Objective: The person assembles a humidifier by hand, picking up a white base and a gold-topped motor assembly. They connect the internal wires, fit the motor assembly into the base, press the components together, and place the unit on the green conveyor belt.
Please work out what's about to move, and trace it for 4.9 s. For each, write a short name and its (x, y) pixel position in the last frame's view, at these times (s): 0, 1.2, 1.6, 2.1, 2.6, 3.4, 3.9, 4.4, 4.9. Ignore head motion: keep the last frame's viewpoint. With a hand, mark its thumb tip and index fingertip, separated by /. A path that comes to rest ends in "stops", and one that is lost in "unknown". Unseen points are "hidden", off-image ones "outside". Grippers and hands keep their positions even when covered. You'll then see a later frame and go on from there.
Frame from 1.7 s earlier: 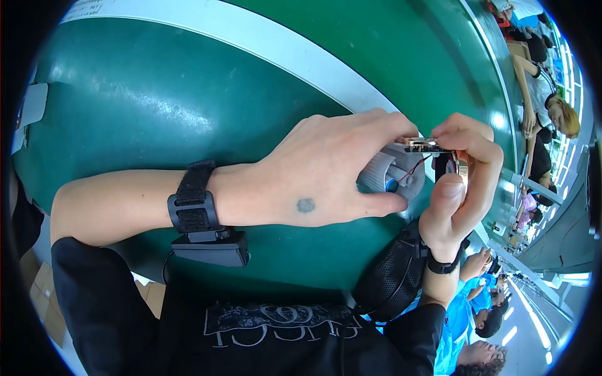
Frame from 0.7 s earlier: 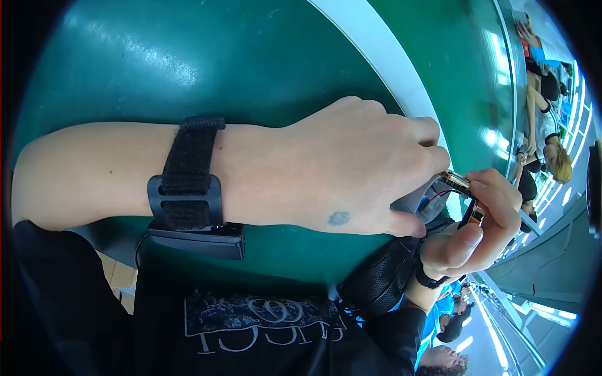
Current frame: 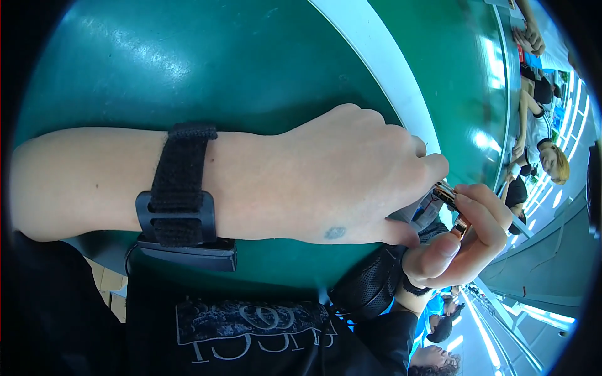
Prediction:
white ribbed humidifier base: (420, 211) (420, 216) (413, 213) (409, 210) (457, 211) (459, 171) (462, 165) (461, 181) (478, 191)
gold-topped motor assembly: (455, 209) (451, 215) (435, 228) (426, 218) (453, 176) (426, 134) (435, 126) (474, 138) (488, 145)
left hand: (396, 236)/(406, 178) (392, 234)/(401, 186) (374, 225)/(405, 176) (367, 203)/(390, 178) (437, 226)/(437, 174) (443, 193)/(437, 123) (457, 176)/(445, 108) (441, 207)/(459, 110) (454, 229)/(474, 116)
right hand: (440, 242)/(464, 200) (429, 247)/(463, 208) (382, 234)/(438, 194) (361, 228)/(432, 152) (503, 181)/(465, 146) (480, 195)/(443, 133) (475, 190)/(454, 124) (423, 215)/(469, 135) (404, 214)/(483, 144)

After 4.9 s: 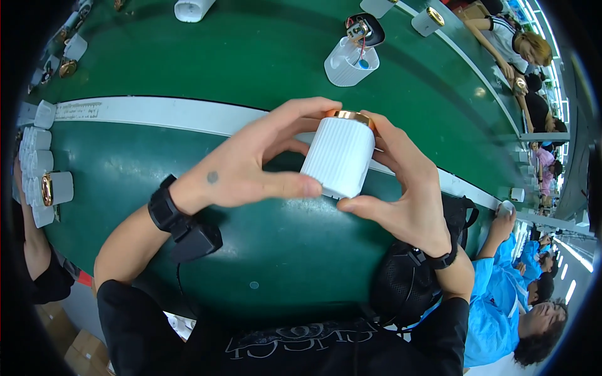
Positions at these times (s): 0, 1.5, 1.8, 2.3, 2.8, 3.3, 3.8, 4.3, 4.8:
white ribbed humidifier base: (339, 158) (291, 161) (415, 86) (406, 104) (391, 131) hidden hidden hidden hidden
gold-topped motor assembly: (351, 118) (342, 163) (448, 96) (461, 109) (461, 109) hidden hidden hidden hidden
white ribbed humidifier base: (351, 63) (351, 63) (351, 63) (398, 84) (321, 184) (327, 215) (326, 201) (317, 196) (312, 195)
gold-topped motor assembly: (364, 29) (364, 29) (364, 29) (412, 50) (336, 128) (356, 191) (329, 173) (302, 176) (309, 175)
left hand: (332, 195)/(339, 108) (277, 98)/(321, 113) (267, 103)/(274, 77) (296, 139)/(303, 102) (321, 195)/(329, 135) (311, 223)/(344, 186) (340, 219)/(346, 176) (344, 222)/(346, 172) (337, 219)/(335, 176)
right hand: (337, 208)/(363, 117) (303, 194)/(334, 114) (411, 107)/(450, 68) (395, 97)/(432, 70) (327, 181)/(353, 125) (353, 193)/(363, 154) (351, 213)/(376, 134) (377, 266)/(368, 141) (350, 235)/(369, 157)

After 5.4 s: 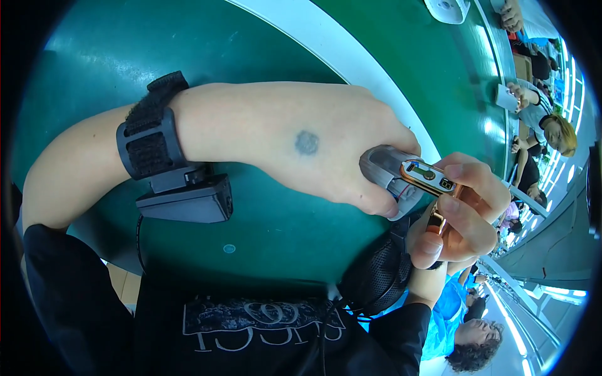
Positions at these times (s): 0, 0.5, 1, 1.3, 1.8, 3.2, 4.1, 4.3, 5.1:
white ribbed humidifier base: (389, 175) (389, 177) (386, 179) (383, 179) (378, 183) (367, 184) (455, 137) (458, 148) (501, 169)
gold-topped motor assembly: (435, 190) (427, 211) (422, 195) (414, 192) (403, 197) (391, 190) (422, 107) (423, 110) (453, 108)
left hand: (371, 206)/(400, 167) (365, 206)/(406, 167) (366, 207)/(405, 165) (362, 208)/(396, 167) (363, 205)/(383, 177) (376, 214)/(364, 194) (431, 152)/(412, 109) (427, 154)/(410, 103) (403, 186)/(421, 105)
right hand: (420, 251)/(452, 201) (419, 268)/(444, 223) (413, 252)/(443, 201) (399, 253)/(432, 200) (379, 253)/(422, 212) (373, 236)/(407, 196) (486, 129)/(434, 88) (486, 121)/(423, 94) (448, 156)/(433, 108)

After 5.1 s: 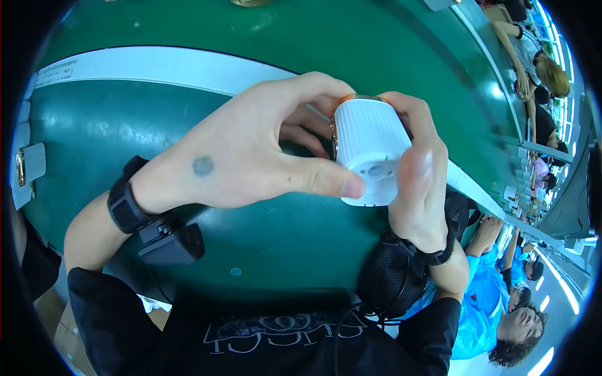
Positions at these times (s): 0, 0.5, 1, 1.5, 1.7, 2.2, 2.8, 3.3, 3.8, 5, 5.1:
white ribbed humidifier base: (372, 150) (420, 98) (487, 86) (487, 86) (487, 86) hidden hidden hidden hidden hidden hidden
gold-topped motor assembly: (353, 100) (435, 76) (469, 85) (494, 93) (494, 93) hidden hidden hidden hidden hidden hidden
white ribbed humidifier base: hidden outside outside outside (287, 41) (304, 131) (302, 116) (283, 132) (289, 155) (298, 161) (298, 161)
gold-topped motor assembly: (252, 2) (252, 2) (252, 2) outside (304, 77) (324, 102) (316, 70) (327, 112) (328, 152) (312, 162) (312, 162)
left hand: (345, 194)/(359, 104) (318, 165)/(345, 57) (316, 137)/(350, 84) (269, 44)/outside (306, 78)/outside (342, 166)/(357, 89) (348, 145)/(361, 90) (345, 177)/(336, 131) (334, 193)/(344, 138) stops
right hand: (382, 149)/(376, 102) (392, 114)/(436, 75) (431, 56)/(466, 35) (320, 24)/outside (347, 72)/(347, 23) (400, 158)/(376, 76) (384, 134)/(398, 64) (373, 165)/(397, 88) (385, 194)/(406, 107) (337, 190)/(386, 114) (332, 192)/(383, 115)

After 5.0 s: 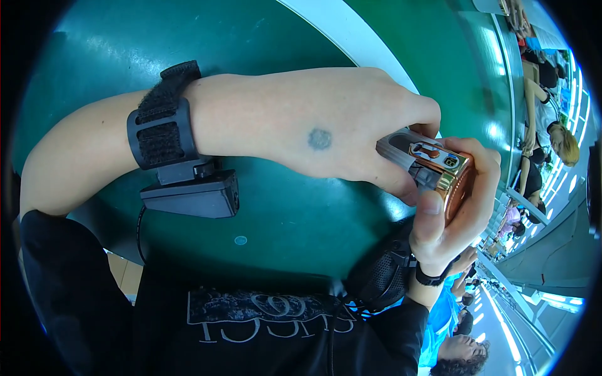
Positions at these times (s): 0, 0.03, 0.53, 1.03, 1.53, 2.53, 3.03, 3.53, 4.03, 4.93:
white ribbed humidifier base: (406, 158) (406, 158) (403, 163) (424, 150) (441, 142) (436, 132) (448, 124) (474, 97) hidden hidden
gold-topped motor assembly: (450, 175) (449, 175) (433, 176) (435, 119) (422, 110) (418, 94) (453, 89) (497, 116) (494, 113) hidden
white ribbed humidifier base: (466, 23) (466, 23) (466, 23) (466, 23) (466, 23) (466, 23) (466, 23) (466, 23) (466, 23) (394, 119)
gold-topped motor assembly: (444, 13) (444, 13) (444, 13) (444, 13) (444, 13) (444, 13) (444, 13) (444, 13) (466, 58) (479, 87)
left hand: (392, 193)/(412, 143) (391, 192)/(411, 143) (392, 185)/(422, 139) (464, 136)/(427, 124) (449, 159)/(438, 105) (434, 163)/(431, 92) (423, 166)/(449, 75) (381, 99)/(444, 24) (366, 89)/(426, 34) (387, 149)/(408, 84)
right hand: (407, 190)/(456, 140) (401, 190)/(453, 139) (389, 188)/(439, 129) (385, 155)/(451, 102) (492, 123)/(430, 106) (493, 118)/(428, 100) (506, 131)/(453, 80) (466, 99)/(497, 95) (448, 70)/(469, 62) (521, 118)/(454, 58)

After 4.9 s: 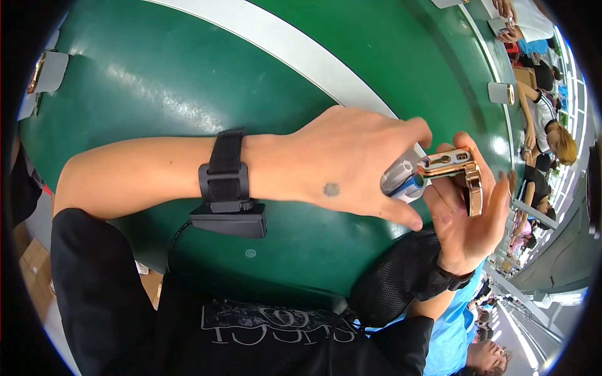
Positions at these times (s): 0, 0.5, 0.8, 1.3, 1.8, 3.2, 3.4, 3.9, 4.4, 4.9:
white ribbed humidifier base: (404, 177) (399, 153) (402, 156) (409, 152) (415, 166) (408, 180) (407, 184) (409, 179) (404, 182) (420, 184)
gold-topped motor assembly: (463, 175) (450, 153) (444, 139) (454, 141) (452, 173) (435, 198) (430, 204) (430, 194) (416, 190) (433, 169)
left hand: (400, 207)/(416, 153) (376, 168)/(396, 126) (379, 173)/(406, 127) (391, 169)/(415, 118) (396, 187)/(415, 152) (388, 201)/(400, 170) (385, 203)/(396, 174) (389, 198)/(395, 169) (372, 192)/(399, 163) (418, 192)/(397, 168)
right hand: (496, 183)/(452, 133) (450, 177)/(459, 118) (438, 169)/(468, 121) (465, 168)/(468, 117) (432, 193)/(463, 141) (410, 213)/(443, 161) (399, 220)/(438, 167) (403, 213)/(433, 164) (391, 198)/(419, 153) (384, 220)/(453, 139)

